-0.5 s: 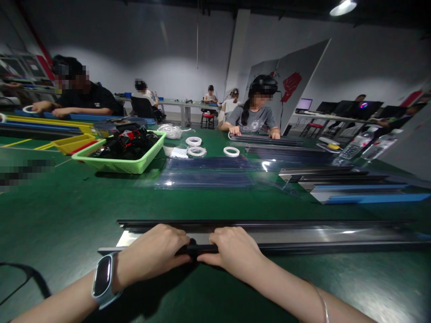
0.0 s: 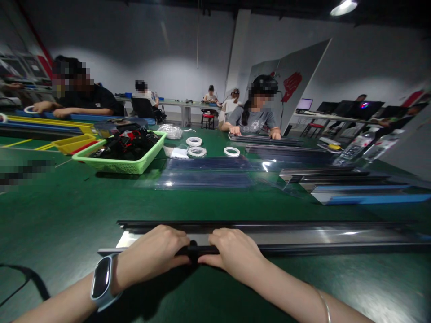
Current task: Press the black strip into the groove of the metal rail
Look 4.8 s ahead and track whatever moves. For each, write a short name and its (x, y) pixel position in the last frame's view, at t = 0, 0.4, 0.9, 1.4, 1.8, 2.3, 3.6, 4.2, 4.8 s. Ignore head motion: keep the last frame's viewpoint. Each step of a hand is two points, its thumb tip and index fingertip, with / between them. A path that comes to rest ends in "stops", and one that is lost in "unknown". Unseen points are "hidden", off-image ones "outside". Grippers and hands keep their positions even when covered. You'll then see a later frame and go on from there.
left hand: (188, 259)/(186, 256) (188, 260)/(187, 257) (188, 257)/(193, 252) stops
right hand: (201, 262)/(214, 248) (201, 261)/(216, 247) (201, 261)/(210, 249) (202, 260)/(211, 248) (201, 259)/(207, 247) stops

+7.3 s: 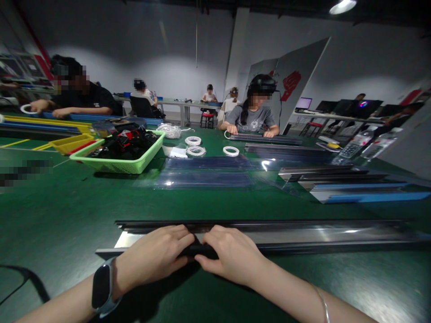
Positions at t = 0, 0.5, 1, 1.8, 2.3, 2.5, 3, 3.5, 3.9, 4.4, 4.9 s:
long metal rail with black edge strip: (263, 237) (263, 237) (263, 237) (263, 237) (264, 237) (264, 237) (264, 238) (263, 237) (257, 235) (256, 235) (253, 235)
left hand: (187, 258)/(198, 249) (191, 259)/(197, 248) (191, 260)/(199, 242) (193, 258)/(198, 245) (192, 260)/(200, 244) (192, 258)/(199, 245) (190, 255)/(193, 250) (189, 256)/(195, 250) (177, 251)/(179, 249) (189, 252)/(184, 250) (187, 251)/(182, 250)
right hand: (199, 258)/(205, 247) (199, 258)/(204, 247) (200, 258)/(203, 240) (201, 255)/(203, 235) (201, 252)/(203, 237) (201, 252)/(202, 236) (199, 263)/(201, 238) (199, 260)/(204, 240) (203, 261)/(212, 243) stops

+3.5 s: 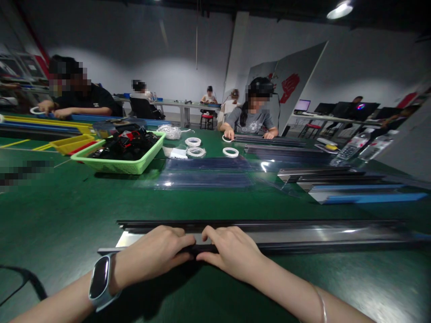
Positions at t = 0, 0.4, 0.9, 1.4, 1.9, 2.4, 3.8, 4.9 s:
long metal rail with black edge strip: (263, 237) (258, 235) (256, 235) (254, 234) (252, 233) (250, 231) (225, 236) (245, 233)
left hand: (191, 255)/(197, 249) (179, 250)/(181, 248) (190, 251)/(185, 249) (189, 250)/(184, 249) (190, 250)/(189, 247) (189, 249)/(188, 244) (192, 253)/(186, 242) (190, 251)/(193, 243)
right hand: (200, 259)/(206, 240) (204, 259)/(213, 242) (202, 256)/(214, 243) (203, 257)/(215, 243) (203, 255)/(213, 244) (203, 255)/(206, 241) stops

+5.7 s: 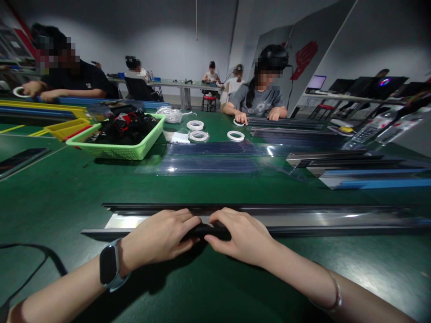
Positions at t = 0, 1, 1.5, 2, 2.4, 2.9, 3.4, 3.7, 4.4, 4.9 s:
left hand: (196, 239)/(200, 230) (195, 241)/(205, 227) (194, 241)/(202, 229) (195, 241)/(206, 227) (196, 241)/(203, 229) (196, 241)/(204, 228) (195, 238)/(204, 226) (195, 241)/(207, 224) (194, 239)/(200, 230) (194, 239)/(200, 230)

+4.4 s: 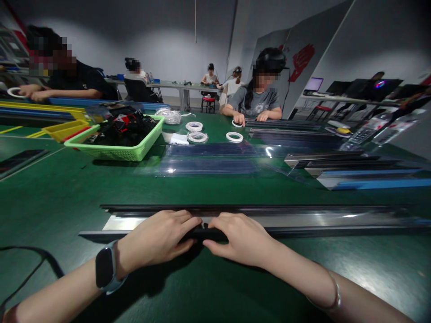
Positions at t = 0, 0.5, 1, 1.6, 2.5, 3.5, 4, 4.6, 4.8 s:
long metal rail with black edge strip: (255, 222) (254, 221) (255, 221) (255, 220) (256, 221) (247, 222) (246, 222) (245, 222) (247, 216)
left hand: (192, 240)/(198, 231) (192, 240)/(198, 232) (193, 239)/(198, 231) (194, 239)/(199, 231) (193, 238)/(197, 232) (195, 245)/(181, 235) (196, 237)/(186, 234) (197, 236)/(192, 234) (197, 233)/(191, 229)
right hand: (207, 242)/(211, 230) (207, 239)/(209, 228) (206, 237)/(212, 226) (207, 237)/(213, 225) (205, 237)/(219, 224) (207, 246)/(210, 228) (206, 240)/(215, 230) (205, 241)/(216, 230) (205, 236)/(215, 225)

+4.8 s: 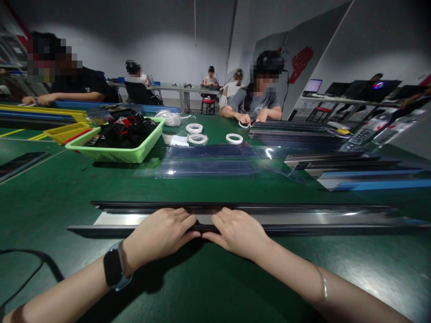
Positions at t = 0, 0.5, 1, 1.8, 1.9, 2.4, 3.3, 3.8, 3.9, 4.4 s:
long metal rail with black edge strip: (248, 218) (248, 217) (243, 212) (239, 209) (240, 208) (245, 214) (241, 213) stops
left hand: (197, 235)/(191, 231) (197, 231)/(193, 227) (196, 226)/(192, 224) (197, 222)/(191, 222) (197, 221)/(190, 221) (197, 228)/(190, 226) stops
right hand: (206, 238)/(216, 227) (206, 235)/(216, 226) (207, 228)/(217, 220) (207, 224)/(217, 214) (207, 223)/(217, 213) (207, 230)/(219, 223) stops

